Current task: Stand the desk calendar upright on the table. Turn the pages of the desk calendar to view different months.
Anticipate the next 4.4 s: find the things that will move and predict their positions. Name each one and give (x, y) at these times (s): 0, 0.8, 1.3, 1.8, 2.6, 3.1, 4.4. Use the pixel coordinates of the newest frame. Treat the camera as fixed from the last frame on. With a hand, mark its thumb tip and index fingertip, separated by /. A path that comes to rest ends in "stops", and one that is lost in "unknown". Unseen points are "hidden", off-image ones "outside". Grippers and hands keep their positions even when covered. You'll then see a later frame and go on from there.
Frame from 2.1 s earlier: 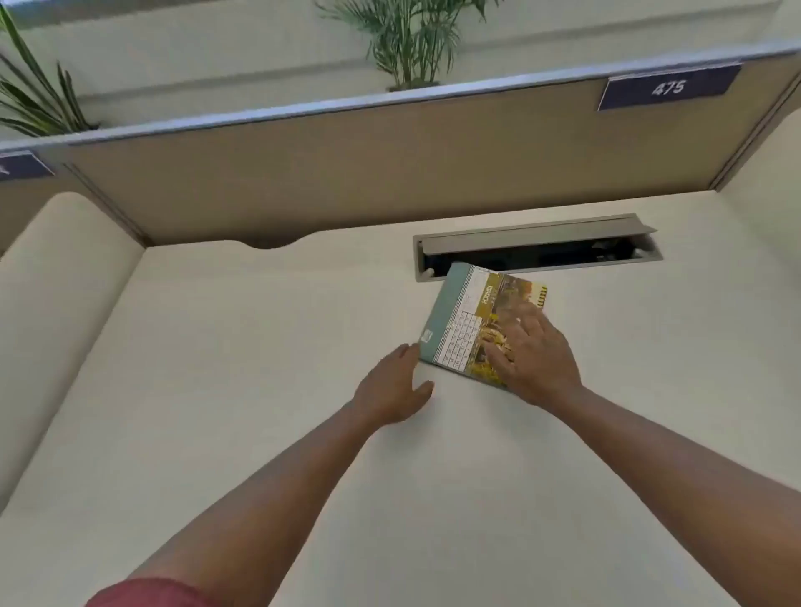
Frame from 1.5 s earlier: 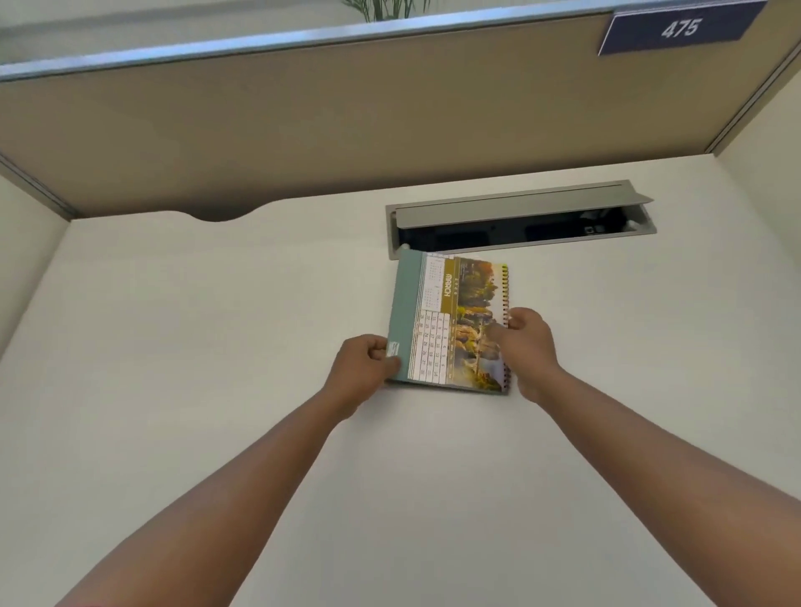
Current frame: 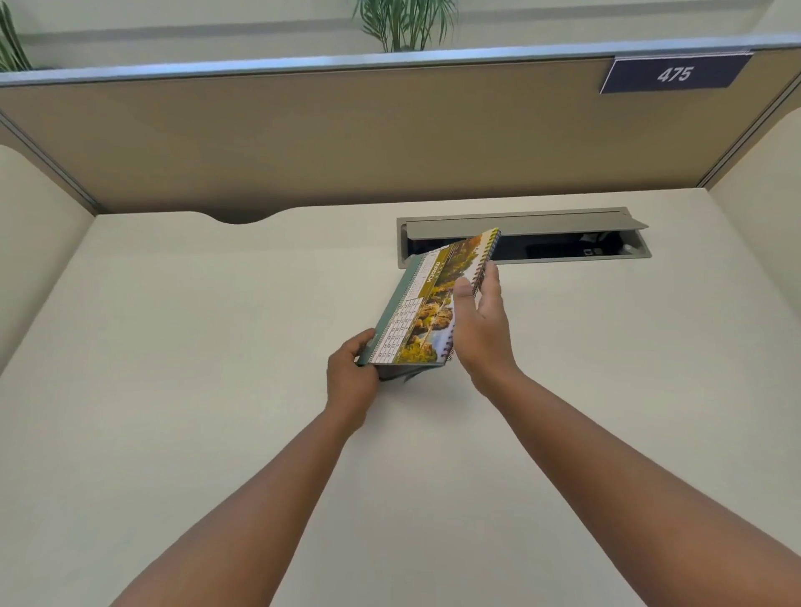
spiral-bound desk calendar: (428, 304) (422, 302) (417, 307) (415, 313) (418, 311) (435, 308) (401, 321)
left hand: (378, 369)/(375, 333) (356, 348)/(360, 343) (346, 347)/(348, 335) (315, 292)/(370, 303) (319, 303)/(372, 322) (384, 362)/(354, 363) (322, 253)/(343, 269)
right hand: (462, 278)/(488, 260) (479, 238)/(479, 260) (478, 237)/(467, 273) (477, 254)/(461, 290) (475, 317)/(498, 300) (381, 359)/(465, 271) (461, 349)/(447, 337)

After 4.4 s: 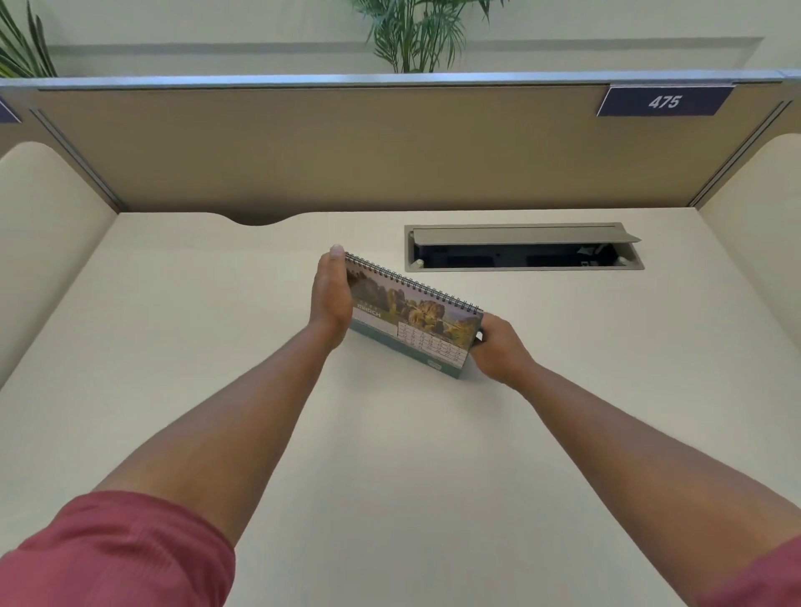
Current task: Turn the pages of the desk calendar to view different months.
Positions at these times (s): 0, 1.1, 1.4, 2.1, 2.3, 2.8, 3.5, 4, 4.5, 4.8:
spiral-bound desk calendar: (408, 317) (421, 303) stops
left hand: (339, 249)/(356, 266) (351, 258)/(368, 284) (351, 257)/(369, 284) (352, 256)/(370, 283) (334, 252)/(368, 284) (342, 287)/(360, 280) (355, 253)/(353, 280) (356, 256)/(357, 277) stops
right hand: (464, 346)/(450, 334) (481, 329)/(490, 321) (481, 325)/(490, 317) (498, 319)/(501, 311) (510, 309)/(495, 297) (516, 216)/(506, 213) (467, 258)/(463, 271) (492, 311)/(496, 301) (484, 319)/(481, 324) (483, 319)/(485, 316)

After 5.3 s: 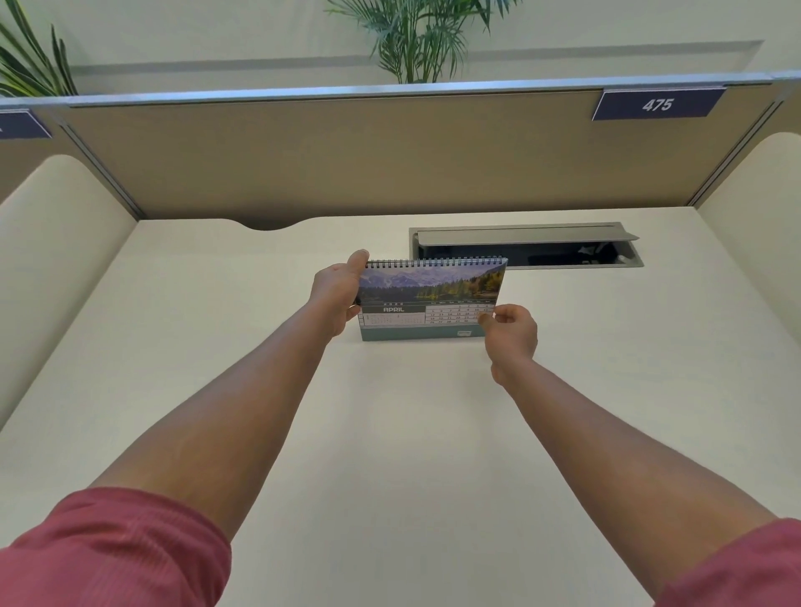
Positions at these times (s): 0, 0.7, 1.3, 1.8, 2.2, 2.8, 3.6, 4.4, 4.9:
left hand: (363, 252)/(365, 274) (367, 248)/(367, 272) (344, 241)/(367, 277) (362, 248)/(367, 241) (356, 237)/(355, 245) (349, 234)/(354, 240) (354, 233)/(353, 239) (349, 231)/(357, 231) (345, 232)/(360, 232)
right hand: (484, 313)/(494, 312) (492, 328)/(495, 328) (504, 301)/(502, 276) (515, 220)/(504, 226) (507, 216)/(510, 227) (512, 213)/(509, 214) (501, 225)/(504, 233) (505, 229)/(511, 226) (505, 231)/(512, 227)

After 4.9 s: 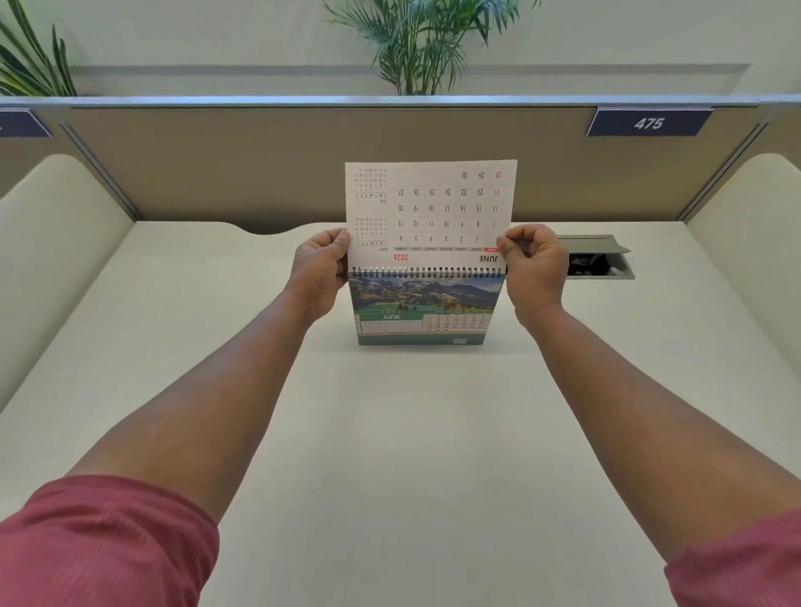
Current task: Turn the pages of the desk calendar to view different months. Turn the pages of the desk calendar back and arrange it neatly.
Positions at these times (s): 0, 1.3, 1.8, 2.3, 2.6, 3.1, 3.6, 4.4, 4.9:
left hand: (345, 238)/(359, 239) (353, 242)/(366, 238) (360, 260)/(352, 256) (354, 241)/(358, 284) (358, 243)/(367, 270) (373, 253)/(366, 278) (356, 250)/(359, 261) (362, 254)/(358, 261) (385, 255)/(381, 262)
right hand: (501, 242)/(509, 238) (508, 250)/(507, 252) (484, 291)/(483, 276) (482, 286)/(481, 270) (479, 288)/(487, 266) (482, 279)/(504, 271) (498, 276)/(492, 267) (493, 248)/(496, 261) (480, 257)/(469, 266)

